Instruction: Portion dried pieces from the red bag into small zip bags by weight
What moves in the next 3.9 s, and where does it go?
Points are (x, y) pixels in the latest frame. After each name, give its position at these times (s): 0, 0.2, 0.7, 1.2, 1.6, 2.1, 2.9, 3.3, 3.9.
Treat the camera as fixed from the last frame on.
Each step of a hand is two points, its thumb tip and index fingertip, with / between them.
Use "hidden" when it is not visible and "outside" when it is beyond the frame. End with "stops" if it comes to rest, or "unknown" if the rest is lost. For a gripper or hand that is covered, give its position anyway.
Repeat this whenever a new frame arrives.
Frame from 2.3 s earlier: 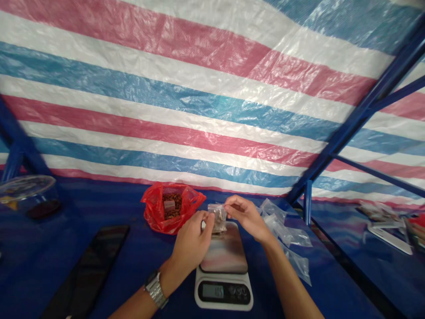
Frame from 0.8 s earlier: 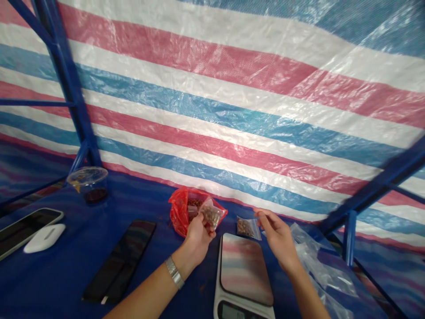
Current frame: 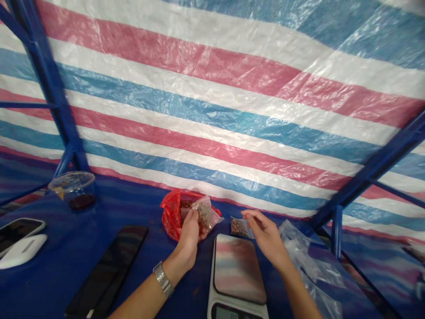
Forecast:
small zip bag of dried pieces: (205, 215) (215, 214) (231, 224) (241, 259) (241, 259) (241, 259) (224, 232) (163, 196) (167, 195)
left hand: (198, 209)/(204, 211) (207, 209)/(212, 204) (224, 227)/(231, 214) (221, 222)/(222, 233) (217, 216)/(220, 224) (217, 216)/(220, 226) (237, 236)/(224, 210) (170, 195)/(162, 184) (171, 198)/(163, 189)
right hand: (246, 214)/(241, 214) (241, 217)/(235, 209) (239, 220)/(230, 214) (242, 229)/(235, 226) (248, 221)/(242, 222) (241, 228)/(235, 225) (234, 218)/(231, 222) (184, 216)/(182, 214) (191, 207)/(182, 204)

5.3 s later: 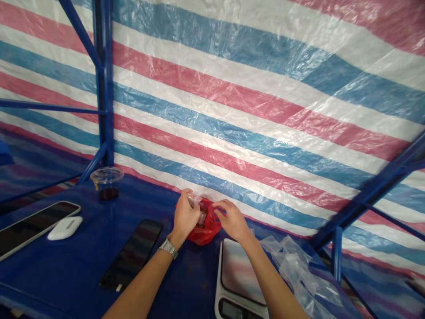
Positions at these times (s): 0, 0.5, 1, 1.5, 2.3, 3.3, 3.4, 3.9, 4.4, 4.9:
small zip bag of dried pieces: (194, 203) (198, 202) (207, 210) (219, 216) (240, 260) (240, 260) (240, 260) (240, 235) (215, 213) (215, 218)
left hand: (194, 205)/(192, 191) (198, 207)/(196, 192) (207, 216)/(212, 202) (226, 222)/(221, 200) (232, 233)/(234, 239) (229, 232)/(230, 237) (229, 232)/(230, 237) (240, 227)/(239, 233) (212, 216)/(214, 213) (215, 213)/(215, 213)
right hand: (216, 211)/(210, 207) (210, 222)/(212, 221) (215, 206)/(210, 205) (229, 207)/(224, 205) (258, 228)/(252, 228) (251, 238)/(250, 245) (250, 242)/(249, 248) (253, 226)/(248, 223) stops

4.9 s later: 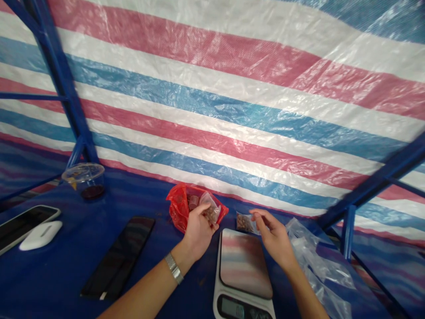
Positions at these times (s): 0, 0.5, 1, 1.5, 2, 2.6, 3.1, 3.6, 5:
small zip bag of dried pieces: (210, 209) (206, 208) (207, 208) (212, 203) (234, 221) (244, 250) (244, 250) (244, 250) (238, 231)
left hand: (210, 203)/(210, 204) (207, 199)/(210, 200) (200, 199)/(210, 203) (219, 203)/(217, 198) (238, 230)/(235, 208) (226, 216)/(230, 221) (223, 213)/(227, 219) (222, 213)/(226, 219) (234, 225)/(237, 216)
right hand: (254, 214)/(249, 213) (256, 213)/(251, 212) (254, 215)/(250, 214) (248, 218)/(243, 216) (244, 221)/(239, 220) (252, 219)/(247, 217) (255, 217)/(250, 217) (252, 218)/(247, 220) (247, 220)/(249, 226)

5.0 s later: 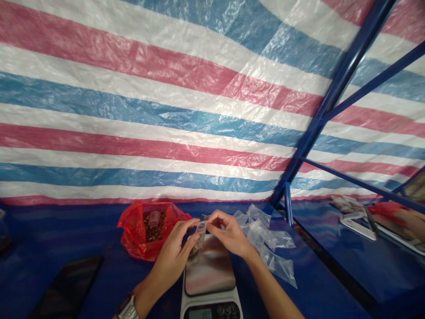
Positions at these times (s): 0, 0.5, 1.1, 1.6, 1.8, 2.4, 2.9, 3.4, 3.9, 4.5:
small zip bag of dried pieces: (199, 237) (198, 237) (197, 238) (198, 242) (200, 242) (200, 239) (220, 212) (215, 220) (204, 221) (204, 221)
left hand: (196, 232)/(199, 221) (196, 227)/(201, 226) (193, 227)/(195, 227) (192, 228)/(195, 229) (195, 230)/(197, 231) (193, 225)/(198, 228) (176, 218)/(183, 212) (180, 222)/(189, 224) (183, 225)/(192, 225) (180, 222)/(188, 224)
right hand: (206, 223)/(210, 227) (203, 224)/(203, 229) (200, 227)/(199, 227) (198, 229)/(197, 233) (199, 228)/(198, 232) (204, 222)/(205, 226) (230, 201)/(228, 204) (223, 215)/(220, 208) (218, 219)/(214, 219) (236, 220)/(233, 214)

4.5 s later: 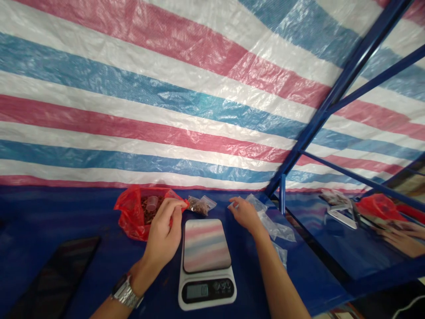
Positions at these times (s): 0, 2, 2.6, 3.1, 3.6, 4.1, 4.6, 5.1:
small clear zip bag: hidden (130, 199) (117, 190) (128, 190) (102, 192) (142, 245) (146, 244) (144, 224)
small clear plastic scoop cup: (152, 203) (152, 203) (152, 203) (155, 201) (163, 206) (165, 212) (163, 213) (166, 201)
red plastic bag of dried pieces: (145, 211) (147, 218) (148, 218) (153, 217) stops
left hand: (180, 205)/(188, 207) (138, 191)/(138, 198) (127, 184)/(129, 181) (136, 184)/(133, 177) (113, 186)/(116, 177) (150, 235)/(153, 224) (161, 234)/(164, 227) (153, 220)/(147, 202)
right hand: (233, 207)/(230, 201) (156, 242)/(155, 222) (170, 214)/(182, 215) (158, 204)/(159, 197) (173, 208)/(166, 211) (175, 219)/(167, 219) (169, 219)/(156, 217) (168, 207)/(160, 201)

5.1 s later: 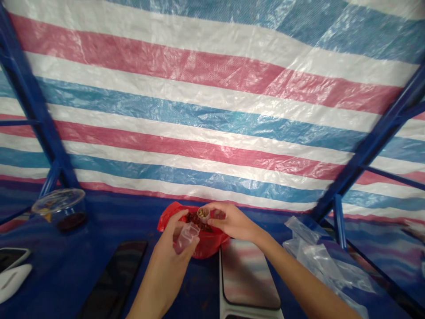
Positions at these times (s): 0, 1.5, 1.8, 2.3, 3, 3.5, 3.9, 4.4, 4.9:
small clear zip bag: (187, 237) (186, 213) (180, 208) (175, 223) (175, 221) (163, 203) (190, 213) (200, 221) (197, 224)
small clear plastic scoop cup: (204, 215) hidden hidden (202, 224) (203, 223) (203, 218) (211, 205) (207, 215) (203, 218)
left hand: (195, 233)/(187, 214) (193, 208)/(191, 199) (191, 201)/(185, 191) (181, 224)/(183, 214) (195, 215)/(187, 206) (180, 200)/(162, 183) (202, 213)/(191, 188) (211, 224)/(200, 194) (211, 222)/(197, 194)
right hand: (207, 222)/(199, 215) (215, 222)/(211, 221) (209, 222)/(208, 223) (204, 228)/(199, 226) (204, 231)/(200, 230) (207, 223)/(203, 217) (218, 212)/(208, 207) (214, 220)/(202, 217) (214, 221)/(190, 216)

